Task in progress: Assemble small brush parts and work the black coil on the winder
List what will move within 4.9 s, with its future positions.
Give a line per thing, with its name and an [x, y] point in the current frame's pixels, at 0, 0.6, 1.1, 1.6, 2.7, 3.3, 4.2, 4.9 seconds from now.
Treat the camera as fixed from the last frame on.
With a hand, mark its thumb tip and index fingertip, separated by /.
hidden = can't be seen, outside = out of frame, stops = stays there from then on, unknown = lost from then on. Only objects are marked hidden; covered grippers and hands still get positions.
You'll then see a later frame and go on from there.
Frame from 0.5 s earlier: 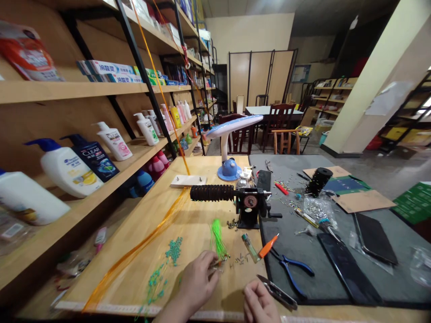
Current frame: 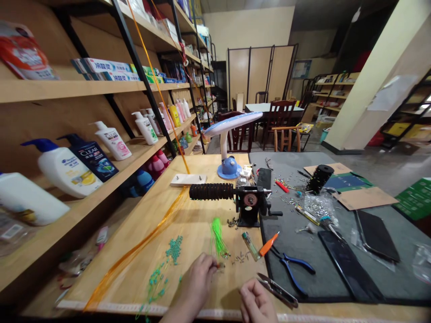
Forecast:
small wire bundle with orange and green beads: [219, 266] [211, 288] [214, 298] [211, 296] [207, 299] [207, 301] [209, 305] [208, 309]
left hand: [213, 266]/[218, 270] [216, 291]/[216, 293] [218, 300]/[219, 304] [218, 298]/[217, 299] [212, 299]/[213, 301] [216, 302]/[213, 306] [218, 305]/[215, 309] [218, 308]/[215, 314]
right hand: [244, 287]/[244, 298] [228, 290]/[227, 304] [222, 291]/[220, 303] [224, 292]/[224, 305] [211, 300]/[222, 312] [213, 297]/[222, 309] [225, 286]/[226, 295] [226, 288]/[227, 298]

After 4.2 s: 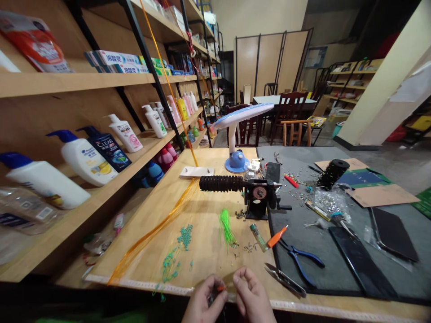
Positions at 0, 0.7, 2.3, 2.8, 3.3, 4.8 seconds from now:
small wire bundle with orange and green beads: [220, 289] [218, 292] [210, 257] [212, 263] [231, 267] [231, 274]
left hand: [228, 290]/[224, 292] [228, 292]/[225, 297] [211, 264]/[213, 253] [212, 257]/[211, 257] [227, 266]/[221, 266] [221, 255]/[217, 257]

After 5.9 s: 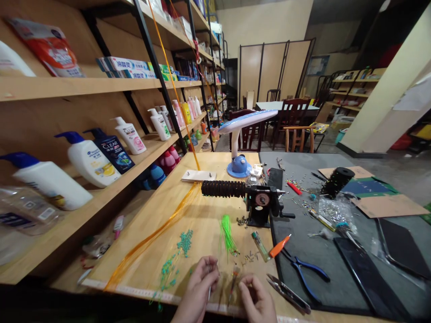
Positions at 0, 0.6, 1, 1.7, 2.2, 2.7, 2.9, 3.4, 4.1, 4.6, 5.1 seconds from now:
small wire bundle with orange and green beads: [234, 278] [232, 274] [233, 275] [233, 272] [234, 273] [238, 271] [237, 274] [240, 275] [238, 273] [239, 269] [241, 268]
thin silver needle tool: [209, 293] [214, 291] [215, 291] hidden hidden [219, 296] [219, 297] [220, 299] [220, 297] [224, 294] [227, 297]
left hand: [220, 269]/[216, 261] [221, 268]/[218, 267] [224, 268]/[220, 269] [228, 273]/[225, 265] [232, 273]/[228, 279] [228, 270]/[225, 275] [228, 270]/[224, 275] [228, 275]/[224, 280] [226, 274]/[222, 278] [228, 273]/[224, 276] [231, 276]/[228, 275]
right hand: [241, 281]/[239, 290] [246, 279]/[243, 284] [234, 271]/[233, 281] [234, 270]/[233, 280] [236, 270]/[235, 279] [237, 274]/[233, 280] [239, 273]/[235, 283] [236, 280]/[232, 286] [249, 281]/[245, 290] [237, 279]/[233, 289] [234, 277]/[230, 284]

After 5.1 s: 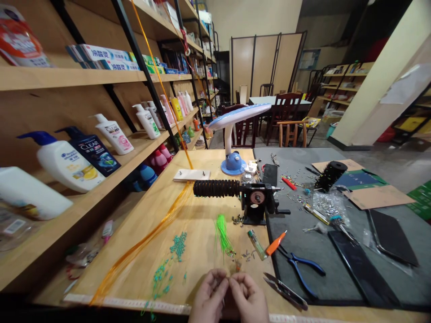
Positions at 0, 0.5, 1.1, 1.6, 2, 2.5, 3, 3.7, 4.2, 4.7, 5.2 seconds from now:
left hand: [227, 279]/[225, 277] [228, 281]/[224, 283] [226, 278]/[224, 282] [227, 280]/[224, 284] [227, 281]/[224, 284] [227, 281]/[222, 285] [226, 282]/[224, 285] [227, 282]/[224, 285] [227, 282]/[224, 286] [229, 286]/[226, 288] [230, 284]/[225, 289]
right hand: [231, 279]/[227, 285] [233, 279]/[230, 286] [237, 280]/[233, 288] [227, 287]/[230, 296] [223, 295]/[231, 299] [226, 297]/[229, 299] [226, 296]/[231, 299] [229, 300]/[230, 300] [227, 292]/[232, 297] [231, 287]/[232, 290] [232, 272]/[236, 279]

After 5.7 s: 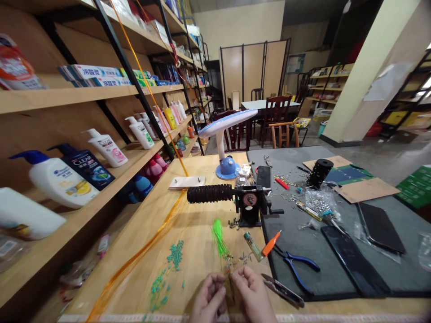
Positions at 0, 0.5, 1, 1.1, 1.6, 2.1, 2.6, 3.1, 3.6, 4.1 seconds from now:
small wire bundle with orange and green beads: [230, 272] [227, 278] [227, 281] [227, 281] [228, 278] [224, 280] [225, 279] [228, 275] stops
left hand: [225, 286]/[224, 282] [226, 287]/[224, 291] [222, 282]/[220, 290] [222, 282]/[219, 291] [224, 285]/[219, 290] [220, 282]/[218, 286] [218, 280]/[217, 284] [215, 276]/[214, 279] stops
right hand: [233, 271]/[235, 282] [231, 267]/[235, 279] [231, 267]/[235, 279] [231, 267]/[234, 279] [229, 264]/[233, 275] [225, 275]/[226, 280] [227, 287]/[227, 293] [237, 268]/[239, 280] [224, 274]/[221, 280] [228, 272]/[226, 282]

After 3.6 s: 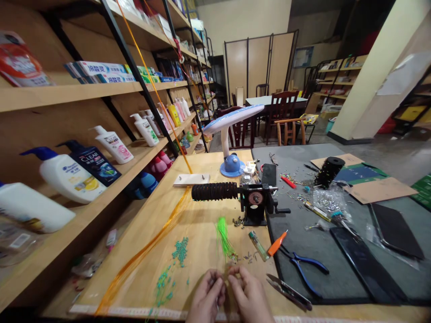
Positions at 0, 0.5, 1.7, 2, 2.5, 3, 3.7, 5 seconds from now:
small wire bundle with orange and green beads: [230, 273] [230, 273] [231, 270] [232, 270] [232, 267] [236, 266] [232, 272] [226, 289]
thin silver needle tool: hidden hidden [217, 290] [216, 294] [218, 295] [220, 299] [221, 298] hidden
left hand: [222, 278]/[221, 279] [219, 278]/[218, 279] [218, 271]/[219, 271] [219, 270]/[219, 271] [222, 273]/[220, 277] [224, 273]/[223, 273] [227, 272]/[225, 275] [220, 278]/[220, 280]
right hand: [228, 273]/[226, 278] [233, 270]/[231, 280] [225, 287]/[232, 291] [225, 288]/[233, 294] [233, 277]/[238, 285] [234, 278]/[240, 287] [228, 285]/[236, 294] [249, 278]/[251, 293]

